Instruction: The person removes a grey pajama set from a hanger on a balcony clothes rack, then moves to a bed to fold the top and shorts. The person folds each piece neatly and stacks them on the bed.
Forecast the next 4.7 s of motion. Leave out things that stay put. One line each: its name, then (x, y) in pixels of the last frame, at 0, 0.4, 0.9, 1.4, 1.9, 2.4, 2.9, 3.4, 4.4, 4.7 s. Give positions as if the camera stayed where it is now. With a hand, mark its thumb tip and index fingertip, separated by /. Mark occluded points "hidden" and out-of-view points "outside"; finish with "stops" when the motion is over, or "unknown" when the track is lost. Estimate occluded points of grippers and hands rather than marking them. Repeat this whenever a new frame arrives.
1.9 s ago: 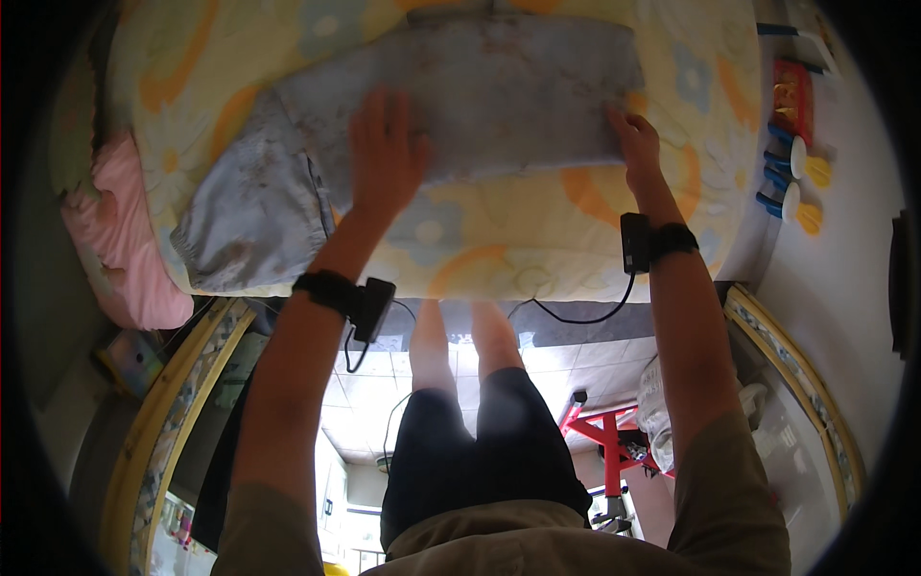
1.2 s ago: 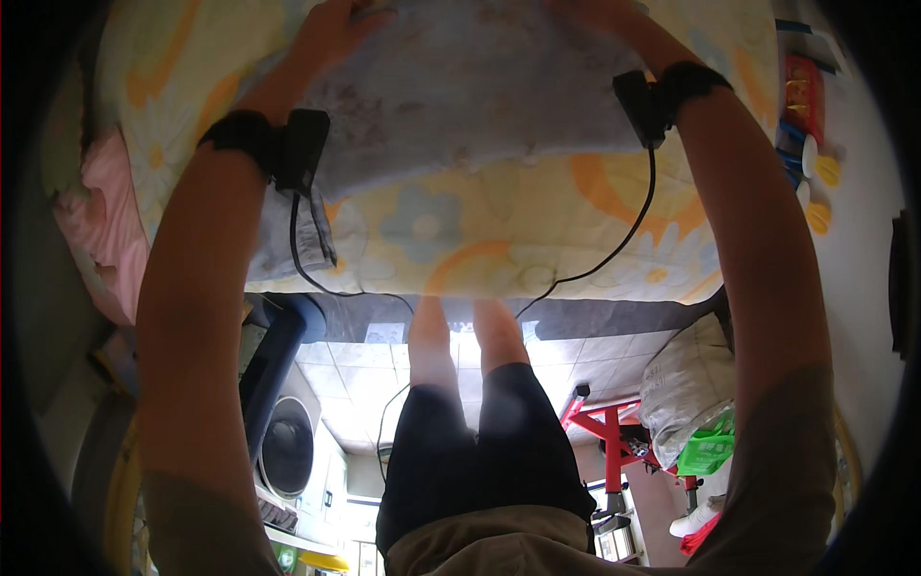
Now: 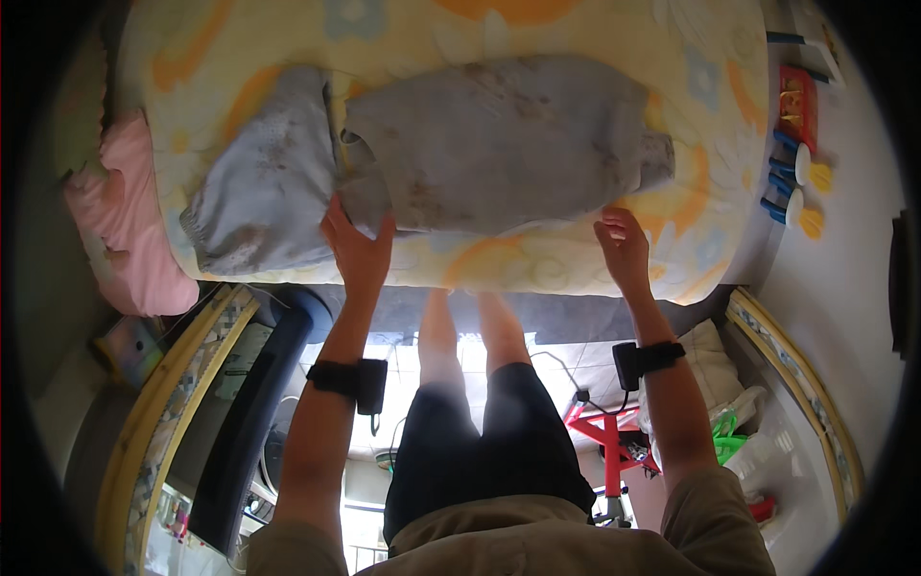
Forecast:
grey sleeveless pajama top: (497, 144) (501, 144) (505, 143) (502, 135) (483, 89) (484, 81) (486, 90) (497, 98) (493, 110) (493, 115)
left hand: (391, 217)/(341, 193) (395, 209)/(360, 203) (408, 214)/(366, 179) (426, 197)/(423, 188) outside (420, 185)/(406, 130) (403, 197)/(381, 143) (407, 205)/(402, 187) (355, 78)/(337, 58) (360, 44)/(324, 41)
right hand: (602, 225)/(610, 215) (622, 192)/(620, 196) (619, 193)/(625, 198) (598, 202)/(600, 181) outside (610, 161)/(615, 122) (634, 216)/(638, 209) (519, 222)/(529, 153) (462, 209)/(466, 184) (456, 293)/(451, 286)

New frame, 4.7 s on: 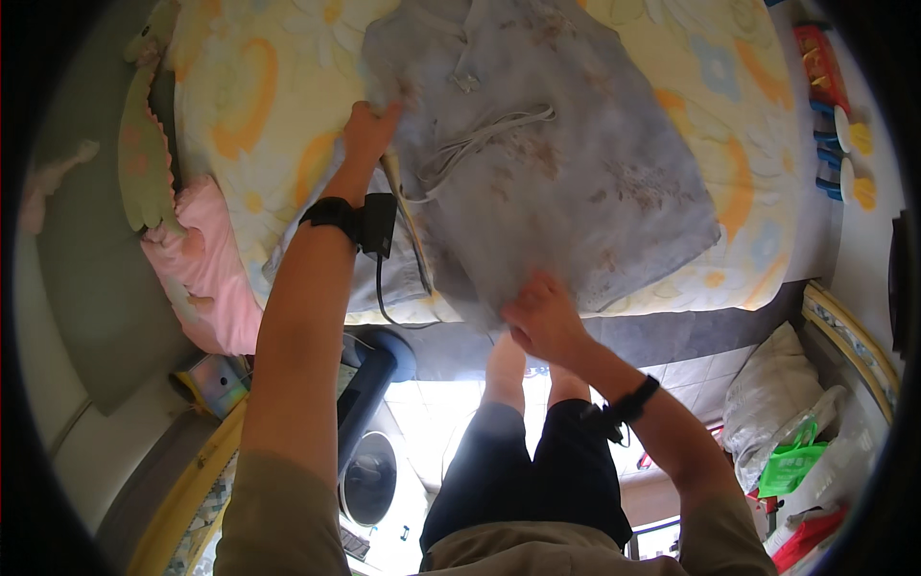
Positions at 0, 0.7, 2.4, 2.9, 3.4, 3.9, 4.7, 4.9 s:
grey sleeveless pajama top: (532, 151) (536, 151) (573, 132) (588, 174) (549, 157) (549, 172) (536, 158) (539, 162)
left hand: (401, 104)/(369, 106) (377, 110)/(370, 112) (568, 188)/(573, 149) (631, 67)/(609, 45) (520, 99)/(512, 84) (492, 8)/outside (503, 125)/(488, 96) (527, 257)/(499, 248)
right hand: (520, 323)/(515, 317) (525, 334)/(522, 320) (690, 222)/(696, 217) (663, 251)/(672, 246) (632, 293)/(632, 284) (646, 277)/(659, 273) (653, 260)/(656, 256) (655, 249)/(654, 249)

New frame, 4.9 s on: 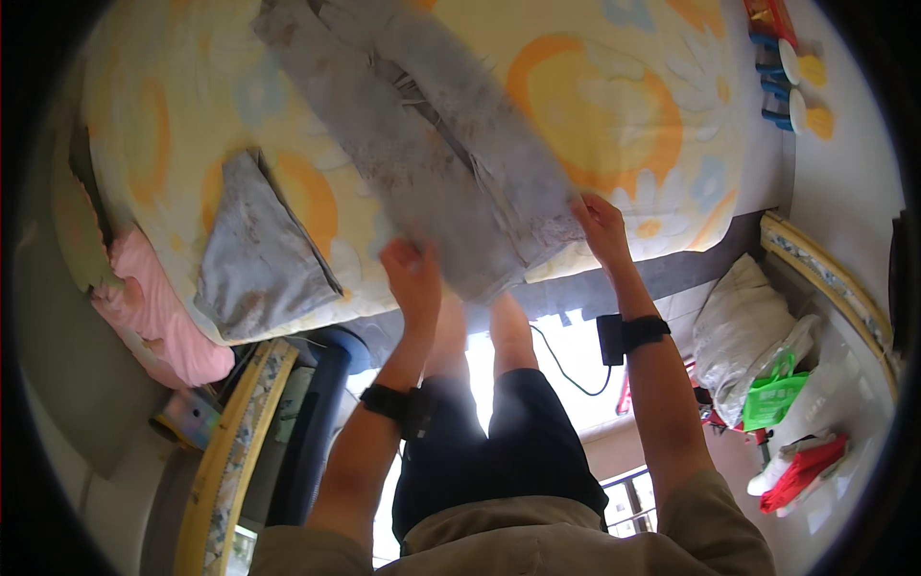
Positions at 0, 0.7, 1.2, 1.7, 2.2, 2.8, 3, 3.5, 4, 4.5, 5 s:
grey sleeveless pajama top: (429, 137) (415, 130) (393, 102) (397, 93) (394, 91) (398, 89) (397, 88) (396, 90) (404, 93) (405, 93) (387, 92)
left hand: (430, 239)/(402, 234) (406, 242)/(395, 222) (409, 216)/(378, 175) (429, 205)/(403, 153) (390, 151)/(338, 134) (346, 119)/(349, 116) (367, 117)/(342, 110) (352, 110)/(335, 91) (366, 123)/(348, 94) (355, 133)/(350, 108) (344, 141)/(347, 115)
right hand: (573, 205)/(573, 205) (569, 139)/(562, 132) (527, 139)/(523, 87) (518, 147)/(487, 92) (503, 77)/(515, 47) (481, 49)/(476, 55) (467, 56)/(478, 56) (468, 50)/(459, 39) (476, 44)/(456, 36) (483, 47)/(469, 41) (472, 53)/(452, 39)

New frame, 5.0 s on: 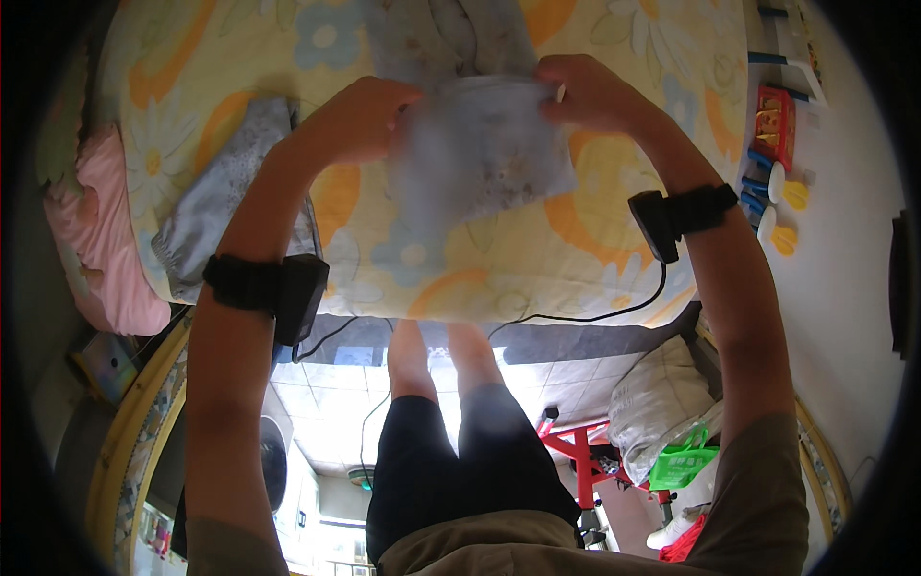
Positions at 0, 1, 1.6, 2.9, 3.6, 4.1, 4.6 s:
grey sleeveless pajama top: (472, 108) (464, 87) (471, 211) (471, 204) (476, 223) stops
grey pajama shorts: (216, 199) (216, 199) (216, 199) (216, 199) (216, 199) (117, 300) (128, 277)
left hand: (402, 134)/(412, 109) (423, 226)/(437, 173) (423, 356)/(448, 317) (427, 211)/(421, 212) (213, 278)/(187, 289) (192, 273)/(189, 258) (285, 296)/(260, 258)
right hand: (552, 107)/(536, 83) (560, 192)/(542, 152) (574, 318)/(550, 297) (533, 194)/(528, 186) (520, 197)/(525, 173) (220, 260)/(240, 230) (300, 246)/(312, 224)

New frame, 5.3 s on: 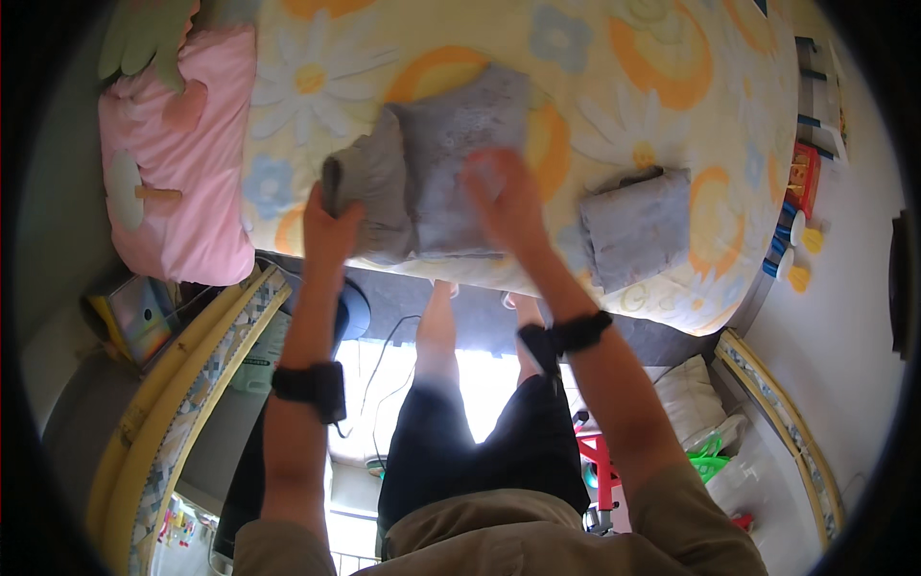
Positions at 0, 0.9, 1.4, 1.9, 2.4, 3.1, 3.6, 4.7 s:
grey pajama shorts: (432, 173) (401, 183) (405, 192) (454, 179) (456, 188) (556, 282) (636, 232) (624, 225)
left hand: (363, 204)/(345, 180) (448, 205)/(446, 175) (321, 211)/(314, 205) (485, 238)/(481, 193) (438, 218)/(410, 188) (527, 313)/(507, 265) (632, 285)/(589, 234) (602, 247)/(575, 226)
right hand: (465, 187)/(471, 160) (509, 182)/(497, 168) (480, 202)/(471, 179) (506, 195)/(491, 179) (492, 201)/(511, 180) (605, 288)/(608, 255) (653, 237)/(639, 211) (662, 215)/(672, 195)

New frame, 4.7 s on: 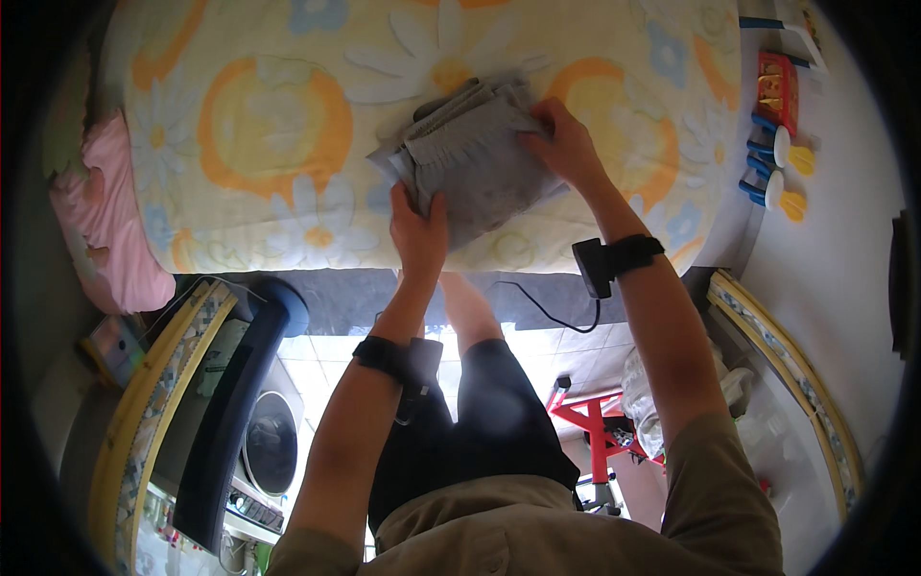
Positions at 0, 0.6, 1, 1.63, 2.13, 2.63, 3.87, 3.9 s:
grey sleeveless pajama top: (458, 101) (459, 101) (481, 140) (685, 379) (736, 411) (791, 364) (822, 92) (817, 83)
grey pajama shorts: (475, 166) (474, 171) (473, 210) (597, 406) (691, 424) (753, 383) (819, 136) (814, 128)
left hand: (442, 198)/(404, 182) (433, 180)/(422, 182) (437, 216)/(428, 204) (570, 393)/(576, 361) (699, 410)/(698, 389) (763, 372)/(761, 352) (810, 148)/(799, 142) (806, 140)/(795, 136)
right hand: (522, 140)/(537, 111) (512, 143)/(516, 131) (519, 195)/(516, 183) (634, 434)/(631, 402) (697, 444)/(697, 426) (761, 396)/(758, 379) (834, 123)/(822, 108) (829, 114)/(816, 98)

